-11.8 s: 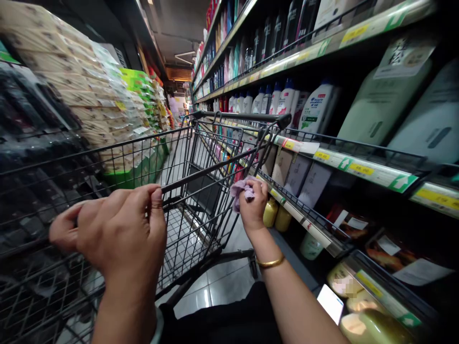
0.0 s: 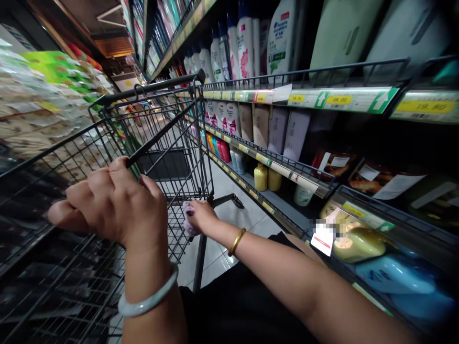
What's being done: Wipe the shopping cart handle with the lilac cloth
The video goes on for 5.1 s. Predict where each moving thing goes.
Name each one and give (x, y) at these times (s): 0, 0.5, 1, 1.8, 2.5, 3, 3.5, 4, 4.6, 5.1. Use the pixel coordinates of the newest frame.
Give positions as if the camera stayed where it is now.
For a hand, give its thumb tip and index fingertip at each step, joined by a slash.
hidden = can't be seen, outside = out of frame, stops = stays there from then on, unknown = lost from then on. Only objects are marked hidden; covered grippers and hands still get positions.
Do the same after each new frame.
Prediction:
lilac cloth: (190, 219) (175, 220) (170, 218) (160, 216) (154, 192) (172, 161) (186, 163) (179, 154) (200, 191) (193, 188)
black wire shopping cart: hidden hidden (109, 204) (96, 229) (117, 221) (128, 212) (140, 214) (131, 219) (134, 227) (132, 225)
right hand: (187, 215)/(186, 208) (174, 212)/(174, 206) unknown

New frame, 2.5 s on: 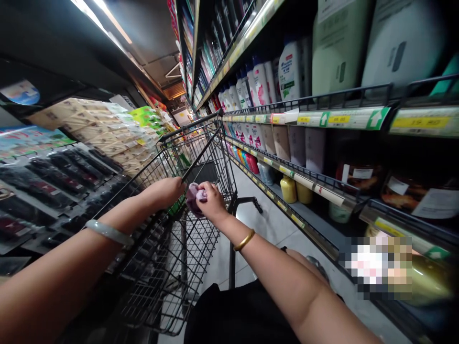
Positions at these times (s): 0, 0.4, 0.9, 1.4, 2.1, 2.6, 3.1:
lilac cloth: (196, 198) (207, 176) (216, 177) (211, 172) (227, 198) (221, 196) (224, 200)
black wire shopping cart: (176, 215) (181, 210) (188, 211) (183, 214) (184, 219) (183, 217) (185, 213)
left hand: (186, 186)/(180, 192) (198, 185)/(191, 187) (204, 180)/(199, 183) (203, 188)/(201, 191) (202, 186)/(198, 192) (201, 182)/(199, 189) (202, 178)/(200, 184)
right hand: (199, 198)/(199, 189) (211, 179)/(208, 170) (213, 182)/(217, 175) (214, 177)/(210, 164) (224, 193)/(222, 189) (217, 191)/(216, 188) (222, 194)/(222, 191)

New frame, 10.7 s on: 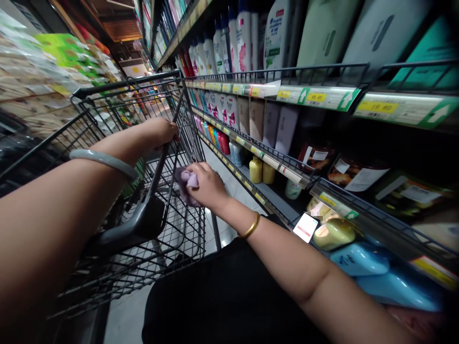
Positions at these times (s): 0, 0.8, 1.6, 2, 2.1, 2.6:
lilac cloth: (188, 183) (185, 186) (179, 181) (193, 177) (186, 168) (200, 175)
black wire shopping cart: (140, 186) (135, 184) (105, 188) (101, 185) (104, 183) (108, 179)
left hand: (181, 126)/(180, 142) (178, 132)/(166, 147) (138, 218)/(114, 245) (140, 191)/(142, 216) (147, 185)/(147, 210) (159, 173)/(162, 193)
right hand: (185, 185)/(182, 174) (189, 185)/(184, 177) (179, 183)/(172, 174) (190, 175)/(186, 165) (185, 174)/(181, 163) (202, 174)/(197, 166)

